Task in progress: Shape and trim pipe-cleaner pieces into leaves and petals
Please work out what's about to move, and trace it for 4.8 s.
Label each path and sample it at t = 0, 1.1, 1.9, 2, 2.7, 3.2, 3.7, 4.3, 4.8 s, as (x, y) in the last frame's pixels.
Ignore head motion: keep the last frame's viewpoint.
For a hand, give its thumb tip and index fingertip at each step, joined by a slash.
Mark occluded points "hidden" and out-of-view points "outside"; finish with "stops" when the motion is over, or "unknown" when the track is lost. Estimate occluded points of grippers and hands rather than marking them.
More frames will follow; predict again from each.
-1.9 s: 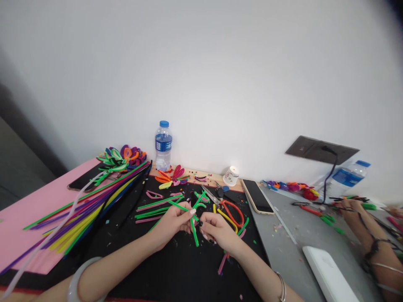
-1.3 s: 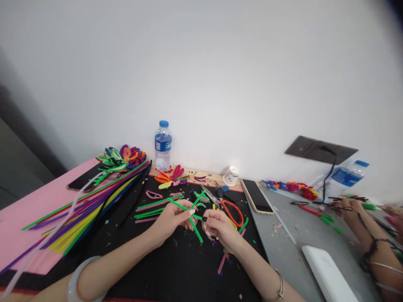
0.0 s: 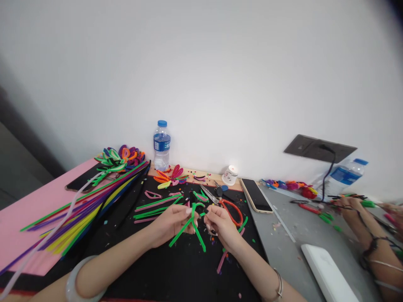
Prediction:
left hand: (193, 211)/(196, 218) (196, 208)/(186, 217) (193, 205)/(186, 212) (192, 204)/(186, 211) (194, 211)/(187, 218) (196, 211)/(187, 218) (199, 223)/(189, 227) (196, 221)/(188, 226) (196, 221)/(188, 226)
right hand: (205, 211)/(208, 221) (210, 209)/(208, 207) (199, 224)/(192, 223) (202, 221)/(197, 221) (208, 209)/(211, 216) (209, 208)/(210, 212) (209, 208)/(216, 220) (211, 207)/(214, 218) unknown

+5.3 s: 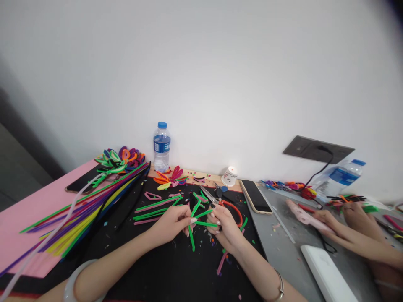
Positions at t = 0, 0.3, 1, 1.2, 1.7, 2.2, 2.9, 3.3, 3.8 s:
green pipe-cleaner leaf piece: (193, 222) (193, 223) (192, 227) (192, 222) (191, 231) (190, 217) (190, 214) (189, 215) (193, 211)
left hand: (197, 220)/(190, 225) (198, 221)/(189, 226) (199, 225)/(188, 228) (197, 219)/(188, 224) (198, 229)/(186, 232) (196, 214)/(186, 220) (192, 206)/(185, 213) (192, 207)/(185, 214) (195, 207)/(186, 217)
right hand: (211, 206)/(215, 217) (214, 202)/(212, 215) (210, 213)/(216, 218) (211, 208)/(215, 216) (215, 203)/(217, 215) (216, 202)/(218, 213) (200, 227)/(196, 226) (203, 223)/(196, 223) (210, 210)/(213, 220)

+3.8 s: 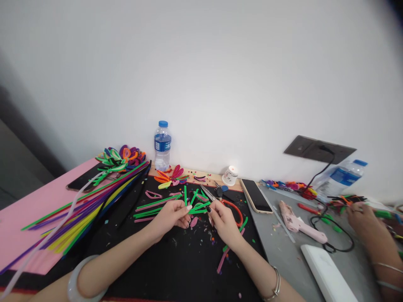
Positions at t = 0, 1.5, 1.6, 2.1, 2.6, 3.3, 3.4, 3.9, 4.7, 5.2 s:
green pipe-cleaner leaf piece: (194, 210) (197, 217) (197, 217) (196, 224) (196, 231) (199, 219) (199, 219) (198, 215) stops
left hand: (196, 206)/(186, 216) (198, 220)/(190, 240) (199, 224)/(188, 243) (197, 238)/(179, 251) (196, 248)/(176, 259) (198, 224)/(187, 240) (197, 222)/(188, 239) (194, 219)/(198, 212) (194, 215)/(196, 209) (192, 214)/(194, 219)
right hand: (210, 209)/(213, 219) (198, 220)/(200, 224) (197, 222)/(199, 225) (194, 231)/(194, 233) (193, 235)/(195, 235) (203, 213)/(206, 215) (204, 212)/(206, 215) (208, 209)/(210, 213) stops

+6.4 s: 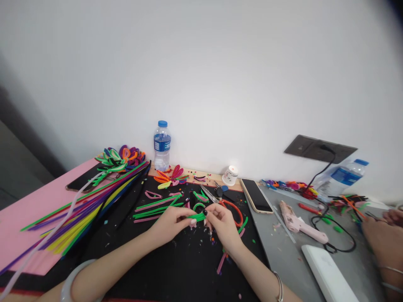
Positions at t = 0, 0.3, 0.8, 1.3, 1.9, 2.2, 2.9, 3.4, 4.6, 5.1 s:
green pipe-cleaner leaf piece: (198, 217) (194, 230) (192, 225) (194, 236) (194, 239) (194, 243) (195, 243) (196, 229) (196, 227) (200, 220)
left hand: (196, 220)/(198, 225) (201, 230)/(200, 245) (199, 221)/(198, 237) (202, 234)/(199, 249) (203, 240)/(195, 257) (203, 243)/(195, 260) (201, 243)/(195, 260) (201, 229)/(195, 245) (197, 225)/(192, 242) (211, 210)/(209, 219)
right hand: (204, 211)/(206, 215) (198, 221)/(198, 223) (201, 216)/(201, 220) (200, 222)/(206, 231) (203, 215)/(207, 228) (197, 223)/(206, 230) (197, 225)/(208, 240) (200, 218)/(206, 238) (199, 222)/(204, 232) (211, 206)/(215, 218)

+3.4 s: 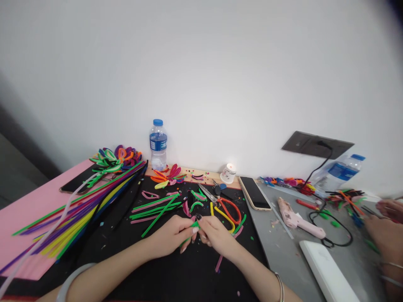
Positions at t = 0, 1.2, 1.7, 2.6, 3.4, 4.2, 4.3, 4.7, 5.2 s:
green pipe-cleaner leaf piece: (193, 228) (194, 226) (197, 219) (191, 202) (190, 198) (189, 200) (188, 201) (191, 200) (189, 196)
scissors with red and yellow handles: (220, 204) (220, 204) (220, 204) (220, 203) (215, 205) (214, 207) (214, 207) (214, 218) (211, 208)
left hand: (199, 228)/(193, 244) (195, 224)/(190, 241) (208, 209)/(206, 218) (195, 191)/(197, 200) (195, 188)/(195, 199) (196, 188)/(195, 199) (196, 189)/(195, 199) (191, 201)/(183, 211) (195, 195)/(193, 195)
right hand: (197, 217)/(203, 237) (197, 221)/(202, 231) (209, 204)/(212, 216) (220, 206)/(227, 208) (215, 213)/(216, 209) (214, 217)/(221, 214) (214, 217)/(222, 213) (214, 226)/(221, 217) (213, 217)/(220, 218)

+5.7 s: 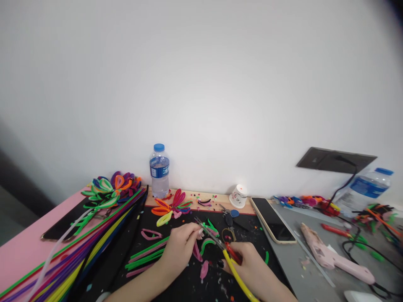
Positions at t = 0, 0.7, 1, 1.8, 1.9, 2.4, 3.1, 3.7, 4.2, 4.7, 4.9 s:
green pipe-cleaner leaf piece: (200, 232) (198, 250) (199, 267) (202, 233) (203, 232) (196, 237) (199, 248) (196, 236) stops
scissors with red and yellow handles: (225, 250) (231, 258) (231, 268) (227, 249) (227, 249) (227, 251) (233, 261) (230, 245) (230, 248) (232, 247) (234, 240)
left hand: (200, 230)/(203, 240) (204, 244)/(204, 245) (204, 264)/(205, 266) (200, 233)/(201, 236) (199, 233)/(201, 237) (202, 228)/(202, 242) (206, 246)/(204, 248) (204, 227)/(201, 236) (203, 232)/(205, 244) (206, 233)/(207, 245) (207, 232)/(208, 242)
right hand: (227, 264)/(237, 268) (234, 274)/(243, 263) (230, 286)/(243, 267) (229, 263)/(236, 268) (229, 263)/(236, 268) (230, 264)/(239, 267) (237, 277)/(243, 267) (236, 262)/(236, 249) (232, 262)/(236, 255) (241, 254)/(239, 258) (239, 246)/(240, 252)

